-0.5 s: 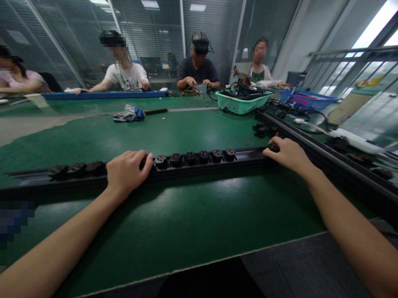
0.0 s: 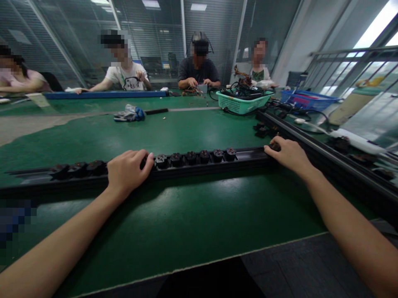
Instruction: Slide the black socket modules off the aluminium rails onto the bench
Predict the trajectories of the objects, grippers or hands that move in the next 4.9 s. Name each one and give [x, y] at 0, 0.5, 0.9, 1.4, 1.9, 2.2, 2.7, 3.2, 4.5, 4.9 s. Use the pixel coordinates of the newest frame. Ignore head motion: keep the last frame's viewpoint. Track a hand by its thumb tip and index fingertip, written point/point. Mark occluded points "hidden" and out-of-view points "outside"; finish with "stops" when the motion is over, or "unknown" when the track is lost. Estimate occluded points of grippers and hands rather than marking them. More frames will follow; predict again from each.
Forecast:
black socket module: [275, 146] [277, 146] [279, 145] [279, 145] [281, 145] [282, 145] [283, 145] [285, 145] [286, 145] [291, 145]
right hand: [265, 148]/[270, 149] [267, 148]/[272, 149] [268, 148]/[273, 148] [270, 147]/[275, 148] [271, 147]/[276, 147] [272, 147]/[278, 147] [273, 146]/[279, 147] [274, 146]/[281, 146] [278, 145]/[284, 145] [283, 145]/[289, 145]

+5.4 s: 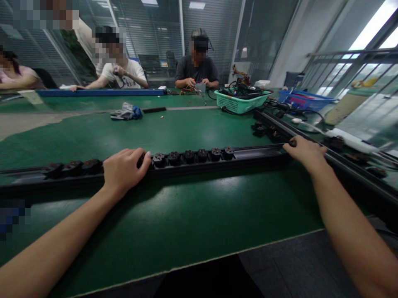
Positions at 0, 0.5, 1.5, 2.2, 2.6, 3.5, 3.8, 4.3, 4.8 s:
black socket module: [293, 143] [297, 142] [278, 134] [261, 130] [260, 131] [256, 133] stops
black socket module: [228, 153] [228, 153] [228, 153] [228, 153] [228, 153] [229, 152] [230, 152] [233, 152] [238, 150]
right hand: [284, 143]/[291, 143] [288, 141]/[296, 143] [273, 134]/[278, 132] [256, 137]/[263, 132] [243, 126]/[246, 123] [222, 156]/[224, 152] [223, 155]/[225, 152] [226, 155]/[229, 152] [230, 154]/[233, 152]

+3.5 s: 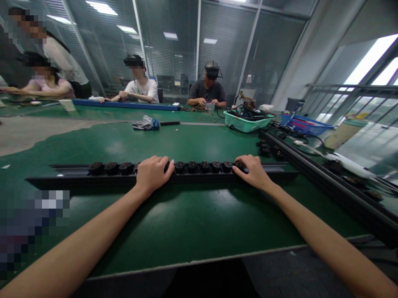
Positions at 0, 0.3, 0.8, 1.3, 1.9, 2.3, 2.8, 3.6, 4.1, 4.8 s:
black socket module: [239, 166] [240, 166] [243, 165] [247, 164] [248, 165] [250, 165] [254, 164] [256, 163] [259, 162] [263, 162]
right hand: [234, 168]/[235, 165] [235, 167]/[236, 165] [237, 167]/[239, 165] [240, 167]/[243, 165] [241, 165]/[244, 164] [244, 165]/[247, 164] [248, 164]/[251, 164] [249, 163]/[254, 163] [252, 163]/[258, 165] [255, 163]/[261, 165]

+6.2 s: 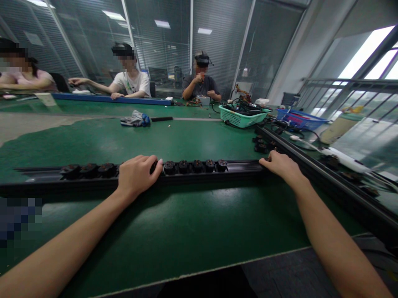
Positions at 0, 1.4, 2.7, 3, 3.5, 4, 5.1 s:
black socket module: [269, 158] [277, 158] [282, 159] [284, 159] [288, 158] [293, 158] [296, 160]
right hand: [260, 159]/[268, 161] [268, 159]/[278, 159] [271, 160]/[279, 162] [274, 160]/[281, 161] [278, 160]/[285, 162] [282, 159]/[290, 161] [287, 162]/[293, 161]

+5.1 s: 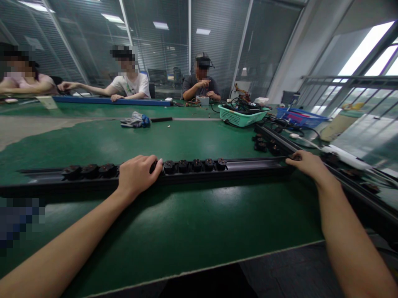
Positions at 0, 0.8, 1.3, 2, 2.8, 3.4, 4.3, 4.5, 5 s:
black socket module: [296, 157] [302, 157] [276, 147] [255, 143] hidden hidden hidden hidden hidden
small flat black plastic piece: hidden hidden hidden [248, 151] [247, 140] stops
right hand: [286, 160]/[293, 159] [292, 158]/[299, 157] [269, 148]/[273, 144] [248, 151]/[250, 144] [249, 145]/[247, 148] [221, 163]/[218, 162] [217, 166]/[220, 163] stops

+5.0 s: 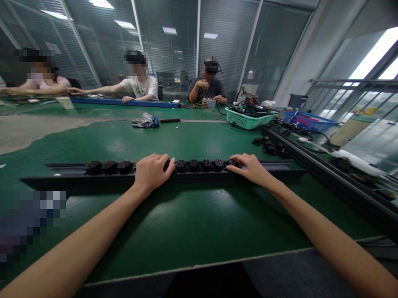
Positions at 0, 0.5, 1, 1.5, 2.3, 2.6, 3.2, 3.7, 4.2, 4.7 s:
black socket module: [235, 163] [236, 163] [236, 163] [236, 163] [238, 163] [239, 163] [240, 162] [241, 162] stops
right hand: [227, 168]/[229, 164] [228, 166]/[230, 163] [229, 166]/[230, 163] [230, 166]/[231, 163] [231, 167]/[232, 164] [231, 167]/[232, 164] [232, 166]/[234, 164] [233, 166]/[234, 164] [234, 166]/[236, 164] [236, 167]/[238, 165]

